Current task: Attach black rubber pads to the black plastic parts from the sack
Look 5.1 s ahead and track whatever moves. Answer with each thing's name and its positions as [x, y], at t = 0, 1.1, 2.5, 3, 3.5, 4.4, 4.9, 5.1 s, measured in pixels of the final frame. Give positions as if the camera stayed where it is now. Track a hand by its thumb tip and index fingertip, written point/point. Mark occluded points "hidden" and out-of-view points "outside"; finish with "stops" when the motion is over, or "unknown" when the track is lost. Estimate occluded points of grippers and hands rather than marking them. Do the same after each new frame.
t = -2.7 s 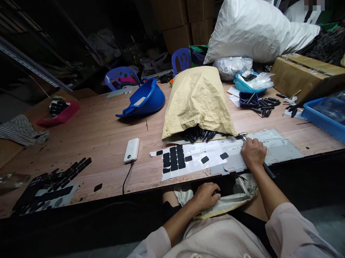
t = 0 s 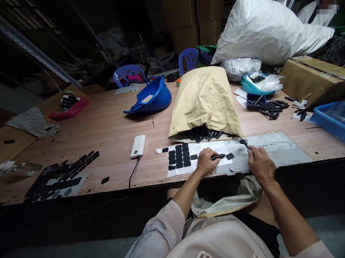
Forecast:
small hammer with black handle: [247, 146] [251, 139] [251, 140] [251, 139] [253, 139] [226, 158] [243, 146] [254, 143]
long black plastic part: [218, 156] [218, 190] hidden hidden hidden hidden hidden hidden
long black plastic part: hidden hidden [215, 147] [218, 157] stops
left hand: [218, 159]/[218, 156] [218, 195]/[218, 193] [214, 150]/[213, 148] [218, 160]/[218, 156] stops
right hand: [249, 150]/[248, 147] [252, 141]/[253, 141] [252, 142]/[252, 142] [251, 144]/[252, 141] [254, 142]/[254, 140] [228, 161]/[224, 157] [246, 151]/[244, 147] [256, 146]/[256, 144]

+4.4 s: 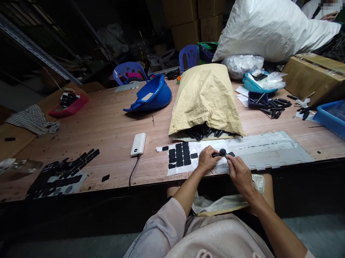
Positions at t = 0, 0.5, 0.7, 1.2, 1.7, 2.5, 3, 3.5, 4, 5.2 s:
small hammer with black handle: [226, 156] [244, 145] [255, 142] [253, 137] [253, 137] [253, 137] [252, 136] [252, 137] [252, 137] [223, 156]
long black plastic part: [217, 155] [219, 155] [219, 155] [218, 155] [230, 190] hidden hidden hidden hidden hidden
long black plastic part: hidden hidden hidden hidden hidden hidden hidden [187, 136] [218, 154] [215, 154]
left hand: [219, 156]/[219, 155] [219, 157]/[219, 155] [219, 157]/[219, 154] [219, 157]/[218, 154] [231, 193]/[228, 189] [215, 192]/[216, 188] [187, 134]/[189, 135] [190, 140]/[187, 139] [217, 157]/[219, 151] [219, 156]/[218, 153]
right hand: [228, 160]/[224, 155] [246, 150]/[244, 145] [256, 145]/[256, 143] [254, 140]/[255, 138] [253, 140]/[254, 138] [253, 140]/[254, 138] [252, 140]/[254, 139] [252, 141]/[254, 139] [252, 141]/[254, 139] [226, 160]/[222, 154]

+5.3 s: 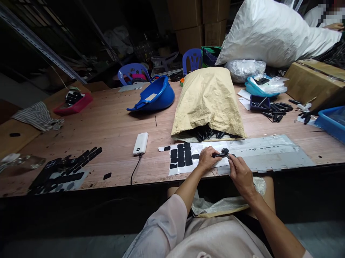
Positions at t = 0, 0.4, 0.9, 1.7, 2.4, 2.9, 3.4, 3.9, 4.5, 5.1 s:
small hammer with black handle: [227, 156] [237, 150] [251, 141] [251, 141] [251, 141] [251, 141] [250, 141] [251, 141] [253, 141] [226, 156]
long black plastic part: [218, 156] [220, 155] [220, 156] [230, 178] hidden hidden hidden hidden hidden hidden
long black plastic part: hidden hidden hidden hidden hidden hidden hidden [208, 149] [221, 157] [218, 157]
left hand: [220, 158]/[219, 155] [220, 158]/[219, 155] [219, 158]/[219, 155] [227, 179]/[228, 177] [212, 194]/[211, 194] [221, 186]/[223, 187] [199, 139]/[196, 140] [207, 152]/[208, 150] [219, 159]/[218, 156] [219, 160]/[219, 157]
right hand: [230, 161]/[226, 154] [240, 155]/[237, 150] [253, 144]/[253, 142] [252, 144]/[253, 142] [251, 145]/[253, 142] [251, 145]/[253, 142] [251, 145]/[253, 143] [252, 144]/[253, 142] [254, 144]/[253, 142] [229, 162]/[225, 156]

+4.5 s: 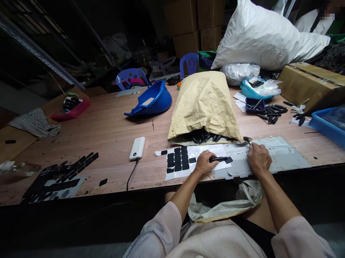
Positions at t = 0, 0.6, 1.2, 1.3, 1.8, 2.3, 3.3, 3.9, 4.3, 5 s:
small hammer with black handle: [250, 143] [223, 159] [226, 160] [233, 156] [251, 143] [250, 141] [250, 141] [249, 142] [250, 141] [257, 139]
long black plastic part: [218, 159] [216, 159] [217, 160] [219, 160] [220, 160] [227, 173] hidden hidden hidden hidden
long black plastic part: hidden hidden hidden hidden hidden hidden hidden [194, 140] [218, 160] [218, 160]
left hand: [216, 162]/[216, 159] [217, 163]/[217, 159] [217, 163]/[217, 160] [217, 162]/[217, 160] [218, 163]/[217, 161] [225, 176]/[224, 173] [207, 155]/[208, 159] [196, 142]/[194, 144] [215, 163]/[215, 161] [217, 162]/[217, 159]
right hand: [251, 146]/[251, 144] [226, 165]/[222, 159] [229, 164]/[226, 160] [235, 161]/[232, 156] [251, 146]/[252, 144] [250, 145]/[251, 142] [250, 145]/[251, 143] [250, 145]/[251, 143] [250, 144]/[251, 142] [256, 143]/[255, 140]

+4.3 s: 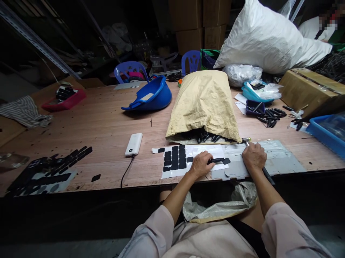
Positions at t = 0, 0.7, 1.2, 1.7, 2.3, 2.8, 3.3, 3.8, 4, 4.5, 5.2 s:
small hammer with black handle: [247, 143] [255, 141] [220, 162] [223, 162] [250, 146] stops
long black plastic part: [216, 161] [215, 161] [212, 160] [213, 159] [217, 161] [216, 164] [206, 196] [207, 195] hidden hidden hidden
left hand: [212, 163]/[212, 161] [214, 163]/[215, 160] [215, 162]/[215, 159] [215, 162]/[215, 159] [216, 163]/[215, 160] [217, 167]/[216, 163] [207, 199]/[204, 199] [208, 199]/[211, 197] [215, 183]/[216, 186] [198, 142]/[196, 143] [214, 160]/[213, 157]
right hand: [247, 146]/[249, 144] [254, 146]/[253, 143] [221, 167]/[218, 161] [225, 166]/[223, 161] [251, 149]/[252, 147] stops

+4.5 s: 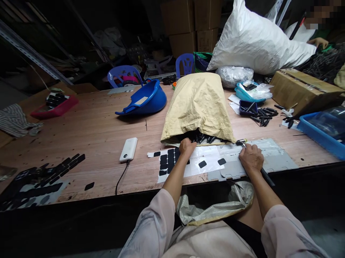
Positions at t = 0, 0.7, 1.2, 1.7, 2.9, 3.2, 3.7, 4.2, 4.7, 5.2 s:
small hammer with black handle: [244, 145] [244, 145] [222, 155] [214, 161] [244, 146] stops
left hand: [194, 144]/[192, 145] [210, 161]/[209, 158] [211, 161]/[209, 158] [211, 161]/[210, 159] [211, 162]/[210, 159] [214, 168]/[212, 165] [204, 198]/[202, 199] [208, 173]/[209, 178] [188, 140]/[186, 141] [187, 143]/[185, 143]
right hand: [244, 148]/[246, 146] [244, 148]/[246, 146] [224, 160]/[221, 155] [217, 164]/[214, 159] [245, 148]/[246, 145] stops

